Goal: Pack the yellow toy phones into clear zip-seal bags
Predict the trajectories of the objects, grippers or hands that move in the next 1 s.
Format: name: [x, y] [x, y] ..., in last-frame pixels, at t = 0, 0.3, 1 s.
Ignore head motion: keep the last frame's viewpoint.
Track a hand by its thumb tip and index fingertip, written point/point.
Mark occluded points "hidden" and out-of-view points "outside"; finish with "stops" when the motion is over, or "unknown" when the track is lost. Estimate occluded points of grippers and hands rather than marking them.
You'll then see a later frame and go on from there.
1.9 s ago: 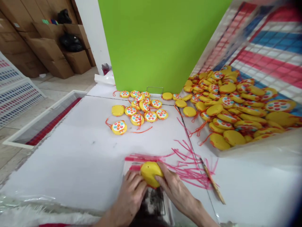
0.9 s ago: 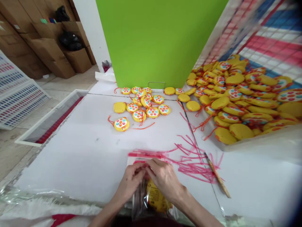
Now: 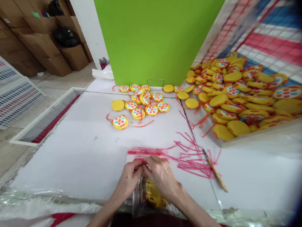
pink peel-off strip: [143, 161] [141, 161] [185, 165]
right hand: [147, 165]/[146, 166] [150, 160]/[148, 164] [188, 165]/[182, 164]

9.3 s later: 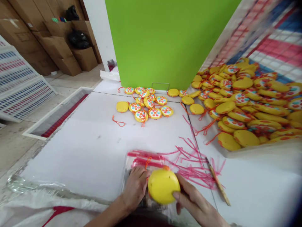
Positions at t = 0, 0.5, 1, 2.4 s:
yellow toy phone: [164, 186] [158, 172] [159, 200] [158, 193]
clear zip-seal bag: [148, 197] [150, 192] [151, 192] [152, 189]
pink peel-off strip: [147, 162] [147, 162] [156, 165] [200, 174]
left hand: [148, 176]/[151, 176] [142, 177]/[146, 174] [147, 163]/[145, 171] [146, 170]/[147, 172]
right hand: [175, 188]/[170, 171] [167, 177]/[163, 162] [160, 180]/[159, 184] [216, 181]/[215, 182]

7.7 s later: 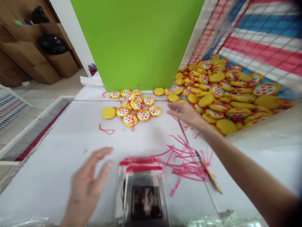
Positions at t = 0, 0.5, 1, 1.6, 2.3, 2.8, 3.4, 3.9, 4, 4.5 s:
yellow toy phone: [148, 102] [147, 100] [145, 102] [141, 163] [154, 151] [156, 159] [161, 191] [149, 173] [151, 173] [151, 205]
right hand: [169, 109]/[168, 107] [147, 99]/[153, 99] [145, 105]/[145, 100] [146, 159]/[144, 156] [157, 154]/[154, 148] [161, 159]/[158, 148] [169, 188]/[160, 176] [157, 177]/[154, 162] [160, 178]/[155, 163] [152, 184]/[152, 189]

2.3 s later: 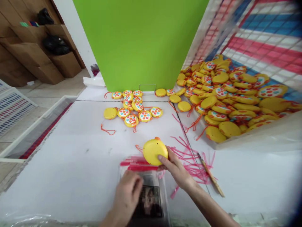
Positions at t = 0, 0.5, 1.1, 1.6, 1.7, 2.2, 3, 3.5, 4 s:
yellow toy phone: [155, 153] [157, 161] [162, 193] [150, 174] [152, 175] [152, 206] [153, 197] [153, 197] [151, 191]
pink peel-off strip: [142, 168] [142, 168] [142, 168] [144, 169] [145, 170] [147, 171] [146, 170] [191, 171] hidden
left hand: [142, 178]/[142, 179] [147, 182]/[151, 182] [146, 184]/[152, 180] [148, 191]/[153, 190] [134, 181]/[137, 178] [140, 170]/[142, 176] [143, 175]/[147, 175] [137, 173]/[138, 176] [135, 172]/[136, 173]
right hand: [158, 156]/[155, 150] [163, 161]/[160, 149] [171, 191]/[161, 178] [158, 179]/[155, 163] [161, 179]/[157, 165] [153, 186]/[153, 191] [156, 165]/[154, 168] [201, 171]/[199, 172] [163, 170]/[163, 171]

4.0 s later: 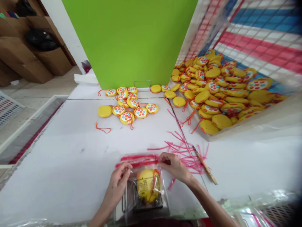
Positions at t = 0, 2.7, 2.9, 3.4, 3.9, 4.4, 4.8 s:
yellow toy phone: [149, 185] [66, 96] stops
yellow toy phone: [152, 108] [153, 115] [155, 141] [153, 159] [149, 174] [155, 206] [152, 207]
clear zip-seal bag: [145, 190] [67, 96] stops
clear zip-seal bag: hidden hidden [144, 174] [146, 188] [146, 196] [144, 193] [145, 196]
right hand: [160, 165]/[160, 165] [155, 117]/[152, 110] [157, 142]/[152, 132] [160, 162]/[153, 147] [157, 176]/[150, 161] [150, 189]/[154, 195] [149, 188]/[150, 193]

